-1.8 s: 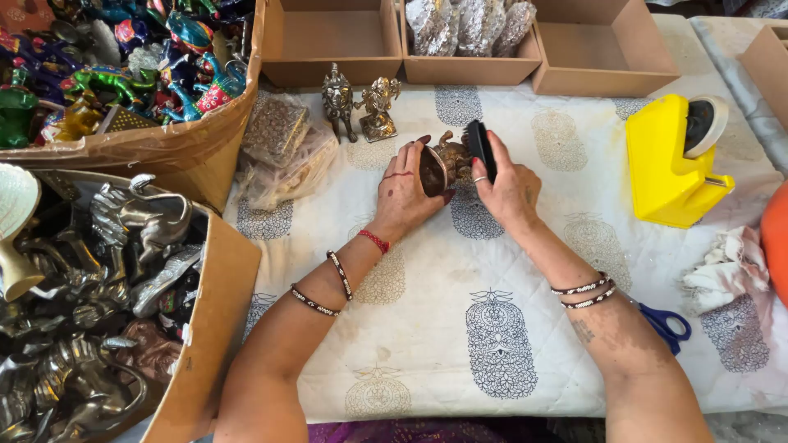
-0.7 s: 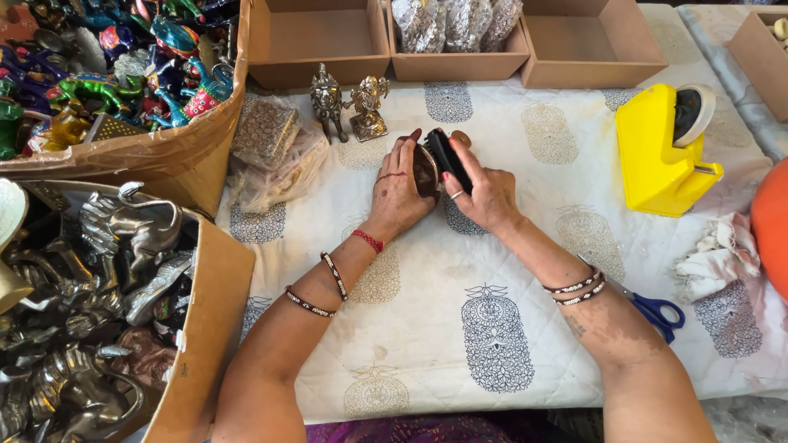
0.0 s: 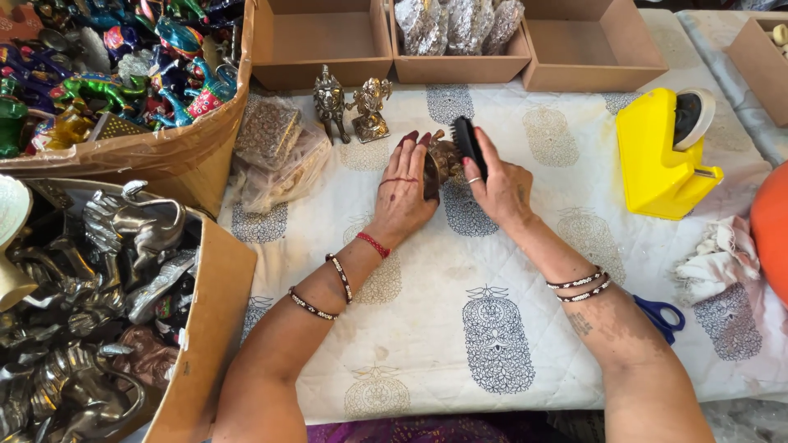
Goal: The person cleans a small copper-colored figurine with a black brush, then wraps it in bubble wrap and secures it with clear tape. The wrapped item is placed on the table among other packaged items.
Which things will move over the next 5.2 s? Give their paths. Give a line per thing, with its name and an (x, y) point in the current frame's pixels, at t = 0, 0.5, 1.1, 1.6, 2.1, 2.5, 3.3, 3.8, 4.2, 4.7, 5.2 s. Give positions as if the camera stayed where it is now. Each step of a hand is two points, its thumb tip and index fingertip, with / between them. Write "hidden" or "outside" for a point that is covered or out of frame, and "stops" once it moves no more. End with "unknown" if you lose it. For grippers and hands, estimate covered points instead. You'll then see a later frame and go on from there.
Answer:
copper-colored figurine: (443, 161) (435, 170) (441, 161) (440, 162) (430, 167) (444, 178) (447, 189) (454, 193) (452, 188) (449, 189) (429, 170)
black brush: (469, 146) (450, 161) (470, 147) (472, 145) (456, 152) stops
left hand: (429, 196)/(419, 142) (433, 195)/(420, 137) (436, 194)/(423, 134) (443, 193)/(421, 132) (439, 165)/(409, 148) (452, 208)/(428, 133) (442, 202)/(441, 144) (448, 212)/(455, 150) (443, 204)/(448, 143) (443, 203)/(446, 147) (432, 167)/(415, 153)
right hand: (467, 160)/(479, 128) (450, 176)/(458, 139) (467, 163)/(483, 127) (469, 160)/(487, 127) (458, 168)/(469, 133) (465, 167)/(475, 138) (456, 171)/(465, 142) (462, 167)/(471, 140) stops

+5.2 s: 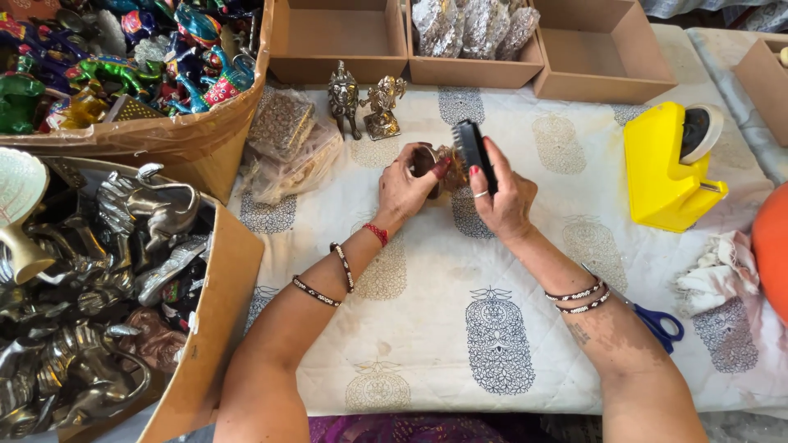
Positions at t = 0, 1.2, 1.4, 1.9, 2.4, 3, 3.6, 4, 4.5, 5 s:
copper-colored figurine: (441, 169) (448, 167) (438, 167) (438, 166) (460, 172) (462, 176) (449, 198) (439, 196) (441, 197) (446, 196)
black brush: (474, 155) (480, 153) (459, 164) (462, 163) (522, 120) stops
left hand: (445, 166)/(428, 151) (455, 189)/(424, 128) (451, 189)/(425, 129) (453, 190)/(424, 130) (456, 175)/(439, 155) (446, 184)/(445, 155) (459, 181)/(447, 134) (421, 152)/(435, 142) (422, 152)/(436, 145) (466, 186)/(436, 139)
right hand: (476, 166)/(489, 137) (480, 163)/(491, 140) (459, 179)/(467, 146) (462, 175)/(471, 147) (504, 148)/(517, 134) (492, 162)/(487, 149) (489, 168)/(511, 135) (466, 195)/(469, 160) (475, 186)/(473, 172) (473, 178)/(472, 169)

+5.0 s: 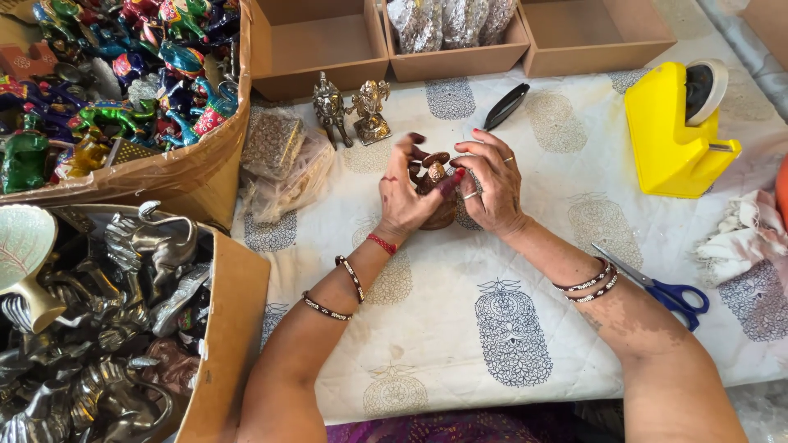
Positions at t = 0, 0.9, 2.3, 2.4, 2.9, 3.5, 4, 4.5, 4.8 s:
left hand: (455, 179)/(418, 137) (440, 163)/(435, 148) (433, 165)/(445, 144) (435, 166)/(446, 141) (432, 168)/(435, 148) (431, 166)/(433, 150) (431, 166)/(433, 148) (425, 162)/(431, 145) (422, 158)/(428, 144)
right hand: (460, 171)/(460, 162) (472, 160)/(473, 152) (459, 164)/(461, 153) (461, 164)/(463, 155) (468, 164)/(466, 138) (479, 155)/(458, 146) (485, 159)/(466, 143) (485, 154)/(477, 123) (486, 200)/(476, 206)

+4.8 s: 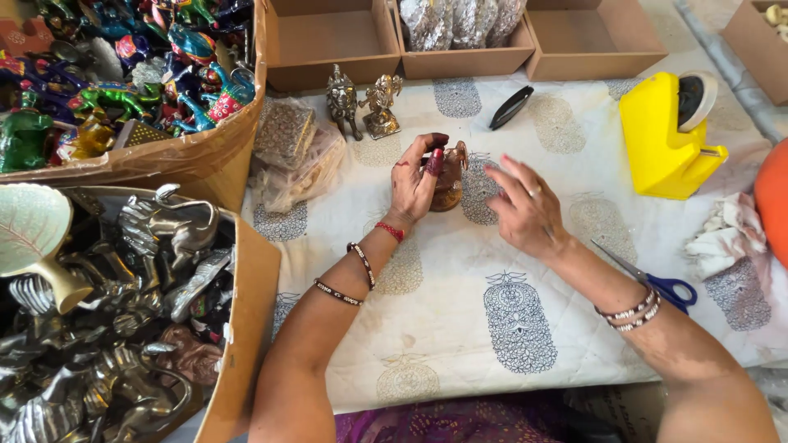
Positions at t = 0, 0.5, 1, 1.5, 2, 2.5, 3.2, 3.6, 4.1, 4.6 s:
clear bubble wrap piece: hidden hidden hidden hidden hidden outside outside (659, 220) (466, 209) (525, 200)
left hand: (439, 153)/(444, 140) (437, 150)/(440, 137) (431, 148)/(437, 137) (414, 141)/(421, 137) (423, 132)/(424, 129) (435, 136)/(434, 137) (432, 134)/(433, 136) (421, 135)/(431, 127) (433, 151)/(434, 132) (514, 175)/(516, 141)
right hand: (497, 197)/(489, 203) (487, 181)/(464, 156) (508, 193)/(501, 180) (499, 189)/(497, 176) (556, 296)/(551, 272) outside outside (700, 194)/(682, 186) (464, 197)/(456, 200) (548, 172)/(530, 171)

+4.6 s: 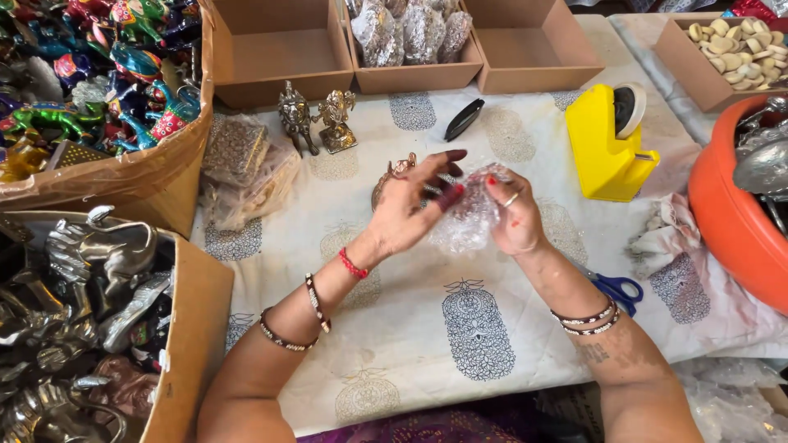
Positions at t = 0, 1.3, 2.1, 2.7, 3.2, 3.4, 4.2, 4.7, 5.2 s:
clear bubble wrap piece: (472, 212) (446, 179) (431, 199) (443, 232) (445, 243) (436, 241) (437, 240) (448, 227) (424, 220)
left hand: (456, 188)/(456, 156) (409, 151)/(401, 149) (389, 189)/(374, 161) (421, 235)/(428, 219) (422, 230)/(421, 216) (408, 216)/(408, 212) (424, 225)/(417, 214) (422, 220)/(417, 216) (367, 189)/(374, 183)
right hand: (490, 184)/(475, 184) (503, 167)/(534, 146) (456, 224)/(449, 203) (445, 237)/(454, 216) (450, 227)/(457, 216) (459, 223)/(455, 218) (459, 231)/(447, 220) (466, 207)/(458, 205) (472, 190)/(472, 189)

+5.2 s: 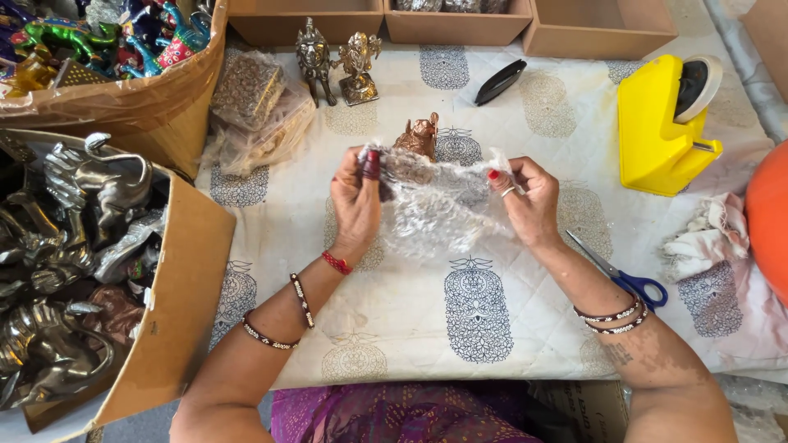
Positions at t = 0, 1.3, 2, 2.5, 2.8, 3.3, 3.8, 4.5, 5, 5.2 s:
clear bubble wrap piece: (435, 201) (441, 236) (435, 251) (434, 248) (436, 241) (441, 214) (446, 237) (443, 236) (438, 230) (438, 227)
left hand: (377, 160)/(385, 154) (419, 211)/(423, 195) (436, 220)/(435, 204) (426, 217)/(429, 205) (433, 209)/(425, 203) (409, 180)/(417, 173) (442, 211)/(440, 195) (429, 192)/(427, 194) (415, 183)/(416, 182) (412, 178)/(416, 178)
right hand: (492, 174)/(493, 173) (471, 205)/(486, 160) (454, 210)/(460, 200) (463, 204)/(466, 206) (471, 198)/(474, 202) (472, 187)/(506, 138) (470, 199)/(470, 197) (452, 222)/(447, 212) (464, 207)/(455, 207) (467, 201)/(463, 207)

